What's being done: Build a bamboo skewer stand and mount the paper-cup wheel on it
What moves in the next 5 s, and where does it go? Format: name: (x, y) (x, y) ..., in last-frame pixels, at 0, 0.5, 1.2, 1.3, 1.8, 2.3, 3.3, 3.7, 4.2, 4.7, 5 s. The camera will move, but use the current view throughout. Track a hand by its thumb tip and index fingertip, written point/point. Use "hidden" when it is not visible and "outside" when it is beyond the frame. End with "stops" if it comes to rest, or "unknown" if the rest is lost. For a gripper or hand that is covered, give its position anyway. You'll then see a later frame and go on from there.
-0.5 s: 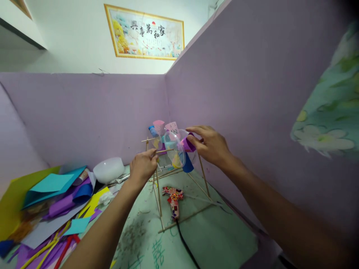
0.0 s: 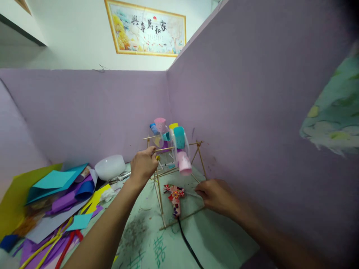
left hand: (155, 154)/(156, 150) (155, 156)/(157, 149) (156, 156)/(157, 149) (156, 156)/(157, 149) (154, 156)/(152, 144) (140, 221)/(144, 218) (140, 221)/(145, 221) (140, 222)/(145, 221) (146, 163)/(146, 159) (164, 151)/(163, 154) (164, 151)/(163, 154)
right hand: (200, 188)/(200, 195) (210, 155)/(204, 150) (211, 170)/(204, 179) (220, 171)/(210, 177) (219, 181)/(210, 189) (220, 199)/(216, 216) (219, 199)/(215, 216) (219, 200)/(214, 215) (196, 123)/(194, 123) (176, 136)/(176, 132) (174, 138)/(171, 133)

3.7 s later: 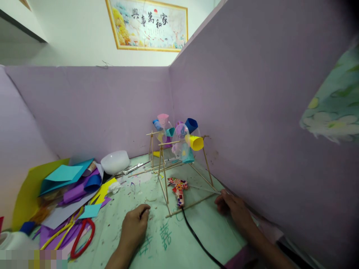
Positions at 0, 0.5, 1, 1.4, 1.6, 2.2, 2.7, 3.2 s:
left hand: (147, 210)/(151, 210) (151, 156)/(152, 152) (168, 145)/(167, 148) (168, 146)/(168, 148) (169, 146)/(168, 148) (169, 143)/(168, 143) (140, 161)/(143, 164) (149, 183)/(153, 183)
right hand: (221, 190)/(216, 204) (200, 118)/(198, 118) (180, 130)/(180, 127) (179, 133)/(175, 128) (178, 133)/(174, 128) (182, 123)/(183, 110) (221, 160)/(219, 157) (224, 185)/(223, 185)

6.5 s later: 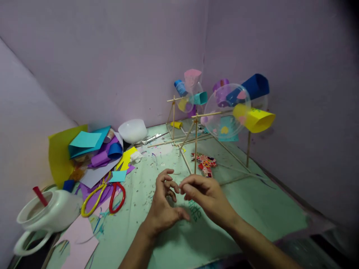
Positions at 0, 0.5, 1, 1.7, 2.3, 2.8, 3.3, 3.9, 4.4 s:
small purple paper scrap: (155, 157) (155, 157) (155, 157) (155, 157) (155, 157) (155, 157) hidden hidden outside
left hand: (194, 213)/(172, 179) (184, 211)/(167, 183) (182, 211)/(172, 179) (144, 172)/(145, 169) (141, 176)/(137, 173) (149, 173)/(149, 171) (166, 156)/(167, 158) (163, 153)/(158, 152) (107, 261)/(113, 259)
right hand: (183, 189)/(181, 192) (175, 201)/(171, 206) (179, 206)/(178, 210) (169, 218)/(175, 221) (169, 221)/(164, 220) (201, 185)/(200, 198) (182, 211)/(188, 223) (178, 218)/(182, 228) (177, 216)/(183, 229)

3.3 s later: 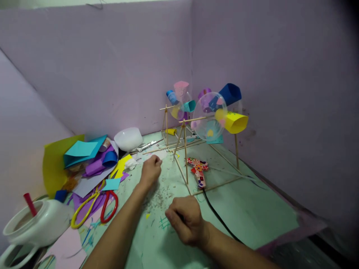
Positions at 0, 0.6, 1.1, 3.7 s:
left hand: (159, 162)/(160, 164) (158, 159)/(152, 159) (91, 266)/(97, 266) (99, 200)/(104, 193)
right hand: (169, 213)/(175, 226) (165, 220)/(170, 231) (164, 219)/(171, 232) unknown

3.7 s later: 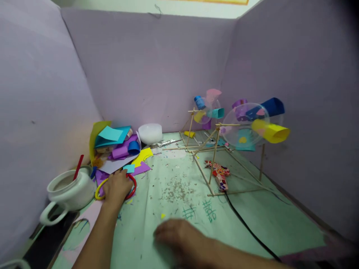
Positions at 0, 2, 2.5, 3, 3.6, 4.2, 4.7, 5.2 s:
light blue paper sheet: (111, 134) (111, 134) (128, 135) (144, 137) (173, 201) stops
left hand: (129, 177)/(131, 173) (126, 168)/(127, 162) unknown

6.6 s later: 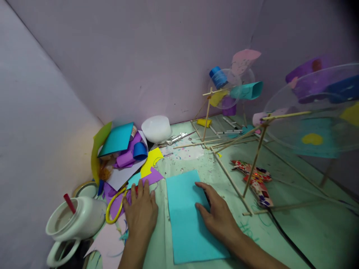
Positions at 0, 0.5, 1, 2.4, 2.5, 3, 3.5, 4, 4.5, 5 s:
light blue paper sheet: (192, 217) (193, 218) (190, 213) (201, 223) (201, 223) (195, 208) (194, 205) (193, 207) (192, 200) (189, 197)
left hand: (152, 192)/(148, 181) (148, 192)/(146, 182) (172, 200)/(181, 205) outside/(199, 244) outside/(199, 242) (192, 240)/(195, 234) (185, 218)/(186, 221) (189, 232)/(190, 223) (186, 220)/(187, 217) (176, 204)/(175, 200)
right hand: (201, 203)/(196, 184) (201, 203)/(196, 182) (199, 199)/(197, 186) outside/(217, 234) outside/(218, 236) (224, 239)/(216, 224) (219, 233)/(203, 221) (214, 225)/(201, 217) (209, 216)/(202, 208) (203, 199)/(199, 197)

